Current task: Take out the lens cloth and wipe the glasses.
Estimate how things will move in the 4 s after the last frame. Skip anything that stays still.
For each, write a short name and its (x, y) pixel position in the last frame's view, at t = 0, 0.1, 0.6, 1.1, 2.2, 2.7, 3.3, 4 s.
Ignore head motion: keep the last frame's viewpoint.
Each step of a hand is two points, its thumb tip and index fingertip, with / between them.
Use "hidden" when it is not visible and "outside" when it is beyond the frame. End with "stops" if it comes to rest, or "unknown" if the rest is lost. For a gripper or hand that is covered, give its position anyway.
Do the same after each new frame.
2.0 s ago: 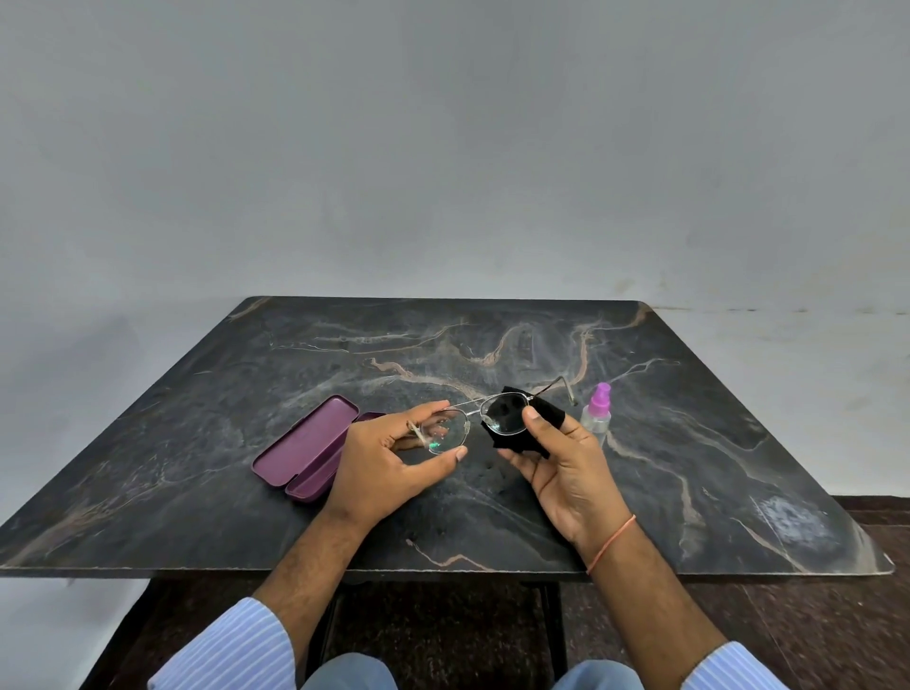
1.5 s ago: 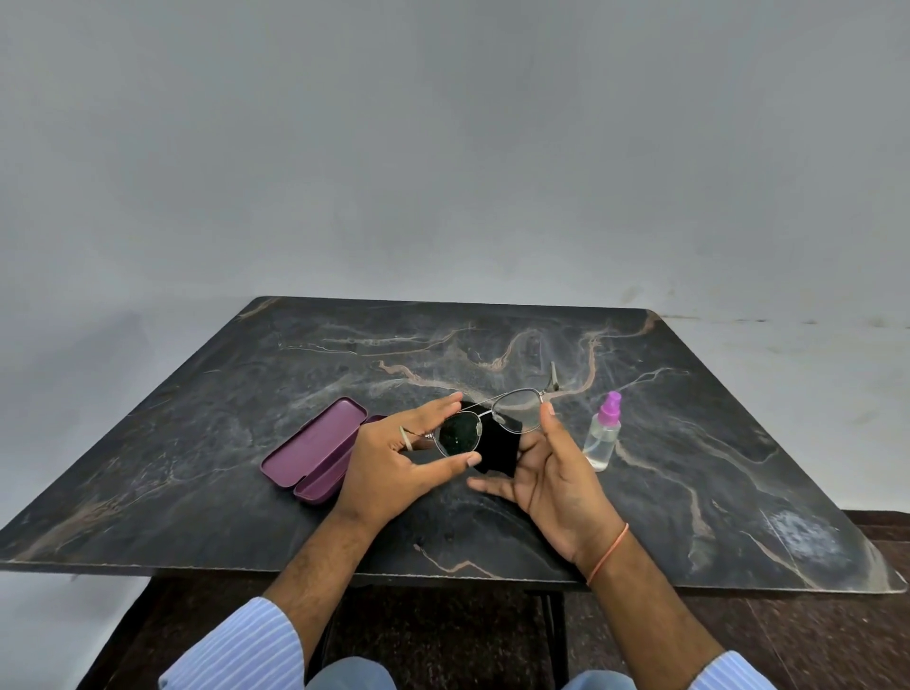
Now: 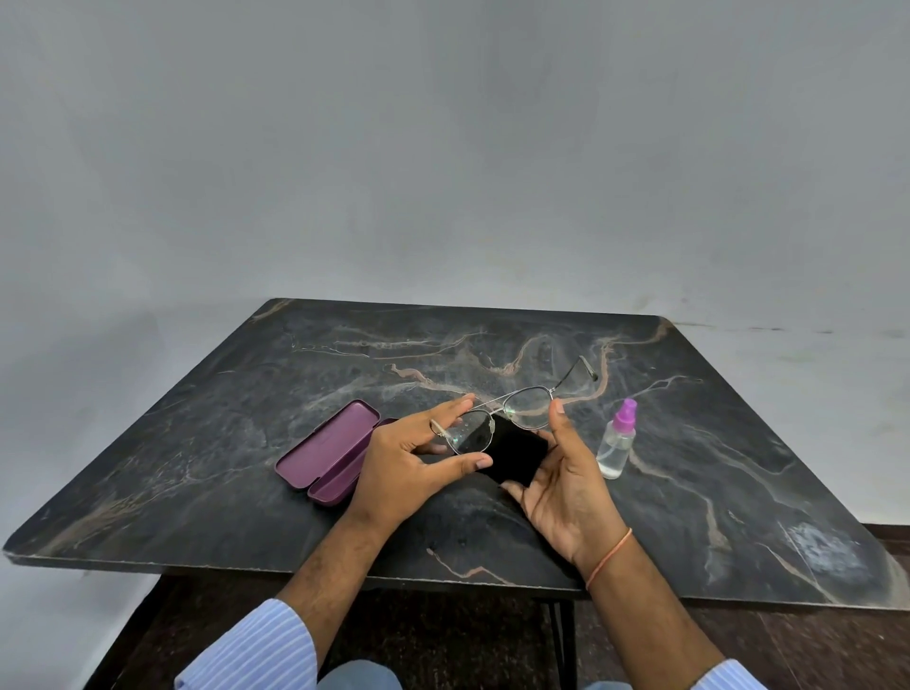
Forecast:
metal-framed eyeglasses: (499, 414) (498, 414) (500, 415) (479, 400) (491, 428) stops
black lens cloth: (506, 448) (505, 448) (483, 452) (516, 444) (495, 445) (496, 443) (485, 452) (484, 450)
left hand: (483, 454)/(464, 392) (483, 453)/(463, 390) (485, 459)/(468, 395) (473, 443)/(451, 393) (478, 467)/(471, 424) (479, 470)/(473, 425) (472, 474)/(473, 423) (480, 470)/(474, 420)
right hand: (549, 405)/(500, 432) (550, 405)/(497, 428) (559, 401)/(473, 433) (538, 414)/(505, 419) (492, 450)/(484, 444) (489, 450)/(480, 437) (483, 461)/(470, 448) (486, 454)/(474, 440)

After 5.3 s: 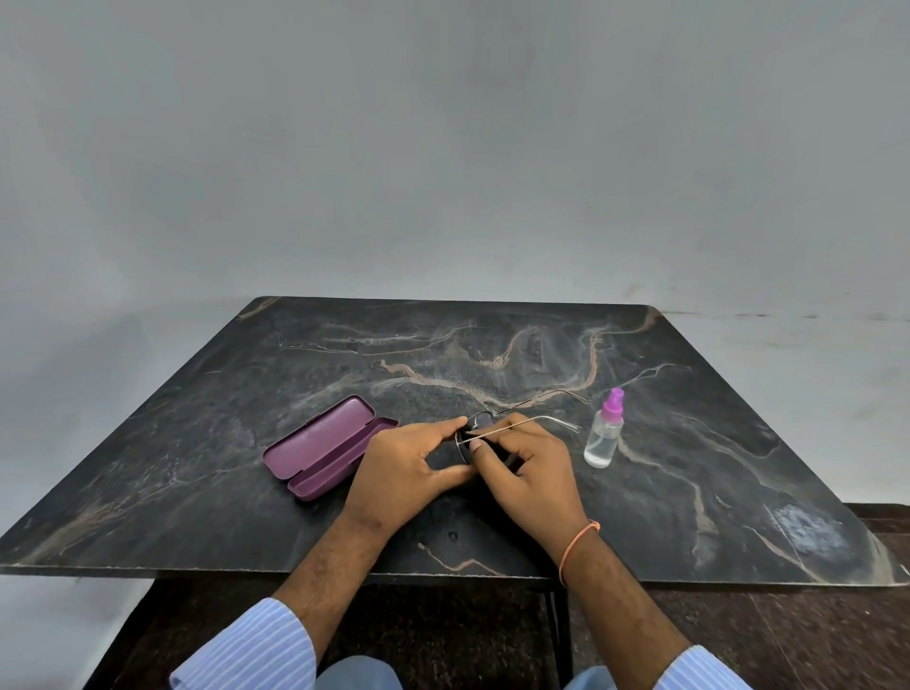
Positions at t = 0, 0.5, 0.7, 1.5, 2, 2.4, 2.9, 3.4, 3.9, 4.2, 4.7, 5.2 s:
black lens cloth: (486, 447) (488, 446) (489, 445) (488, 452) (489, 450) (491, 448) (519, 424) (507, 440) (503, 442) (503, 443) (522, 444) (502, 444)
right hand: (478, 441)/(467, 447) (478, 444)/(470, 456) (479, 441)/(470, 453) (480, 450)/(465, 443) (482, 443)/(469, 444) (488, 443)/(476, 439) (526, 413)/(521, 415) (501, 439)/(489, 432) (503, 436)/(490, 435) (503, 434)/(487, 429) (509, 436)/(498, 447) (500, 438)/(486, 432)

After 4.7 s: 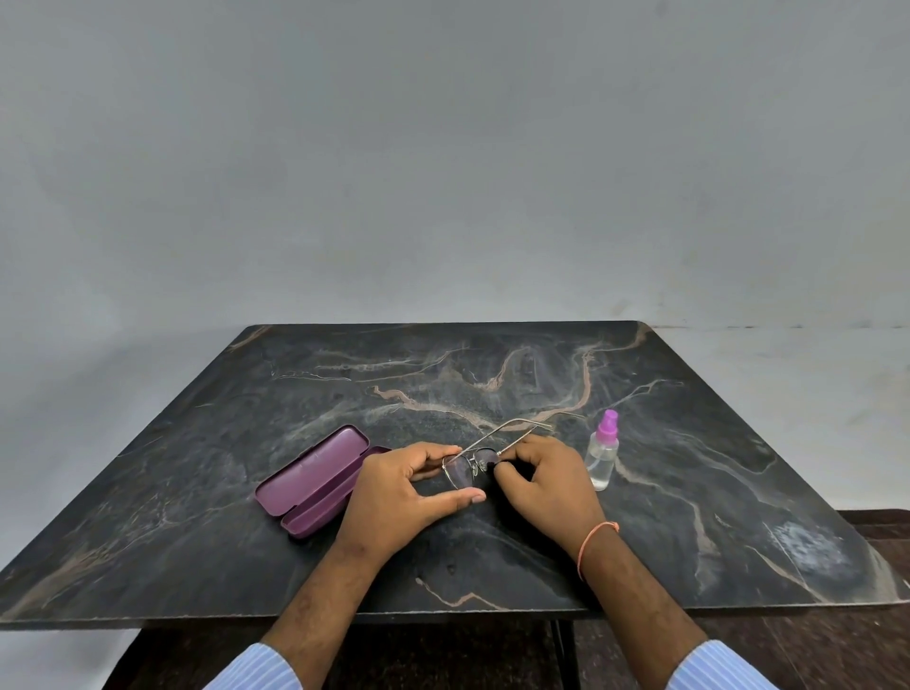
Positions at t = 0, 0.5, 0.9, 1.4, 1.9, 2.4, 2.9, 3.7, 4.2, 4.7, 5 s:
metal-framed eyeglasses: (473, 462) (472, 462) (473, 463) (459, 424) (476, 432) (481, 432) stops
black lens cloth: (518, 469) (498, 470) (499, 471) (503, 456) (509, 435) (510, 439) (507, 436) (458, 447) (460, 443) (463, 449) (476, 462)
left hand: (480, 494)/(461, 446) (476, 490)/(459, 446) (478, 493)/(459, 446) (454, 457)/(434, 407) (460, 473)/(446, 421) (464, 472)/(452, 418) (470, 479)/(455, 419) (468, 473)/(451, 411) (471, 475)/(452, 413) (470, 477)/(452, 416) (468, 475)/(450, 421)
right hand: (504, 462)/(494, 473) (495, 464)/(481, 458) (495, 462)/(483, 462) (513, 440)/(496, 435) (531, 425)/(502, 426) (529, 428)/(503, 431) (534, 423)/(506, 426) (540, 413)/(462, 438) (539, 410)/(462, 433) (537, 410)/(463, 439) (533, 411)/(466, 444)

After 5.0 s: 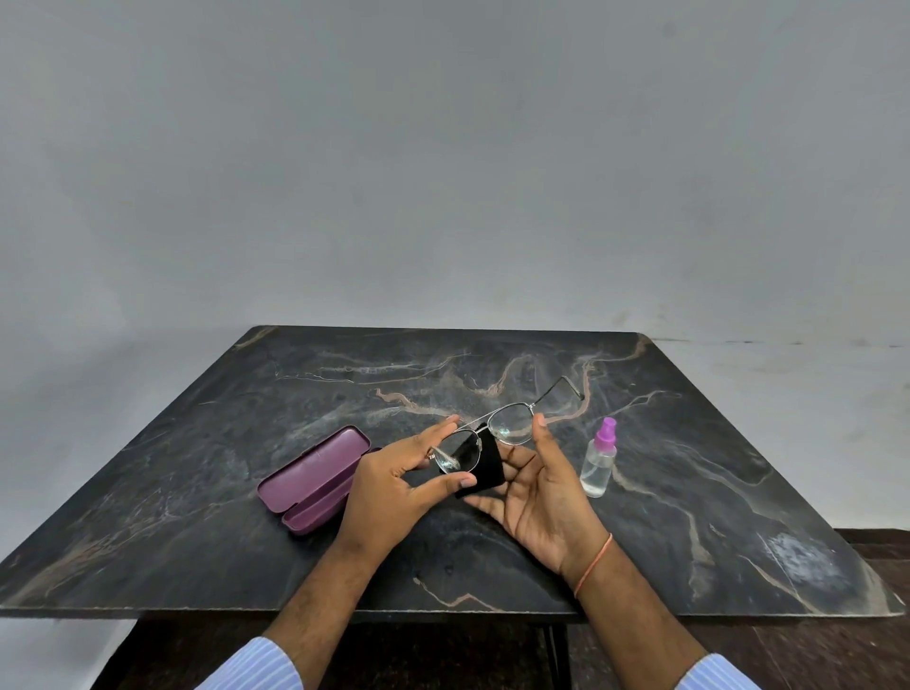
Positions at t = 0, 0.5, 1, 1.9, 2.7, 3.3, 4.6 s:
metal-framed eyeglasses: (483, 430) (480, 426) (470, 421) (481, 439) (471, 444) (470, 446) (470, 411)
black lens cloth: (478, 462) (491, 467) (488, 519) (490, 556) stops
left hand: (468, 477)/(451, 423) (467, 473)/(448, 437) (458, 469)/(442, 412) (466, 482)/(450, 428) (462, 477)/(442, 429) (459, 475)/(441, 429) (450, 433)/(461, 418)
right hand: (534, 416)/(467, 447) (529, 416)/(469, 448) (483, 512)/(479, 501) (520, 447)/(537, 376) (471, 496)/(479, 415) (485, 474)/(479, 393) (458, 431)/(460, 422)

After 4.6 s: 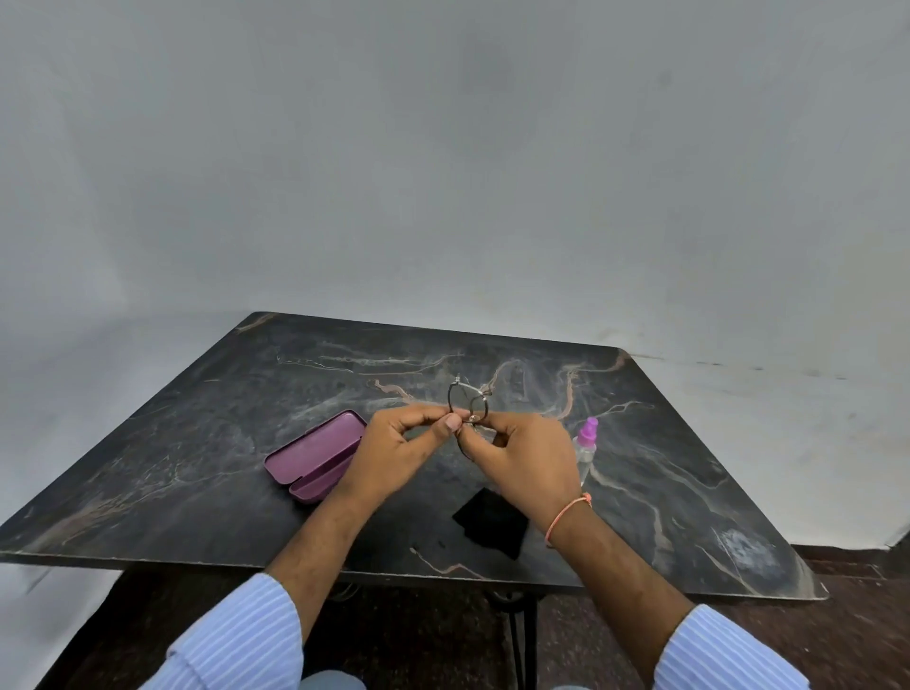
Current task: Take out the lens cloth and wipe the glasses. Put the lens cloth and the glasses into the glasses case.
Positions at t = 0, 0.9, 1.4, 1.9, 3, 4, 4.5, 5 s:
metal-framed eyeglasses: (468, 404) (460, 457) (452, 469) stops
black lens cloth: (492, 522) (510, 526) (525, 505) (435, 482) (290, 448) (278, 476) (279, 474) (299, 467)
purple glasses case: (317, 458) (317, 458) (317, 458) (317, 458) (317, 458) (318, 464) (329, 459) (345, 454)
left hand: (453, 420)/(463, 408) (469, 440)/(461, 452) (481, 422)/(481, 422) (404, 426)/(429, 454) (315, 463)/(313, 443) (296, 512)/(303, 485) (292, 498)/(305, 488) (301, 494)/(314, 469)
right hand: (462, 418)/(462, 411) (493, 531)/(491, 508) (520, 490)/(517, 496) (445, 477)/(442, 456) (369, 419)/(368, 422) (362, 449)/(359, 428) (373, 480)/(372, 467) (379, 482)/(389, 470)

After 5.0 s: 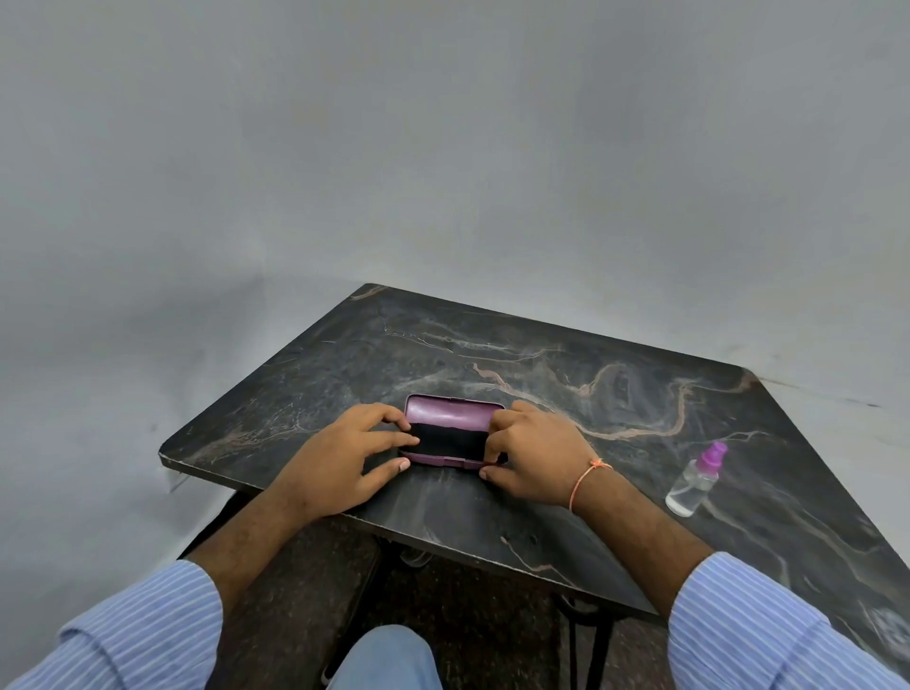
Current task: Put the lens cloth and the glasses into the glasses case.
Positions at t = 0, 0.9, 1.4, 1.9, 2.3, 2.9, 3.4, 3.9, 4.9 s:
metal-framed eyeglasses: (542, 466) (542, 466) (546, 462) (578, 440) (548, 445) (533, 482) (532, 485) (551, 488) hidden
black lens cloth: (446, 442) (612, 509) (612, 509) (612, 509) (612, 509) (612, 509) (612, 509) (612, 509) hidden
purple glasses case: (451, 432) (456, 434) (456, 432) (463, 435) (536, 472) (542, 469) (545, 470) (554, 479) (556, 489)
left hand: (404, 462)/(417, 440) (405, 458)/(417, 448) (412, 458)/(416, 406) (449, 461)/(416, 375) (519, 500)/(496, 397) (535, 509)/(510, 406) (538, 511)/(519, 410) (537, 510)/(522, 433) (522, 491)/(518, 472)
right hand: (477, 465)/(486, 455) (517, 436)/(516, 417) (557, 472)/(558, 454) (584, 454)/(590, 452) (558, 453)/(558, 433) (549, 486)/(545, 462) (554, 485)/(553, 466) (579, 486)/(593, 444) (577, 514)/(578, 467)

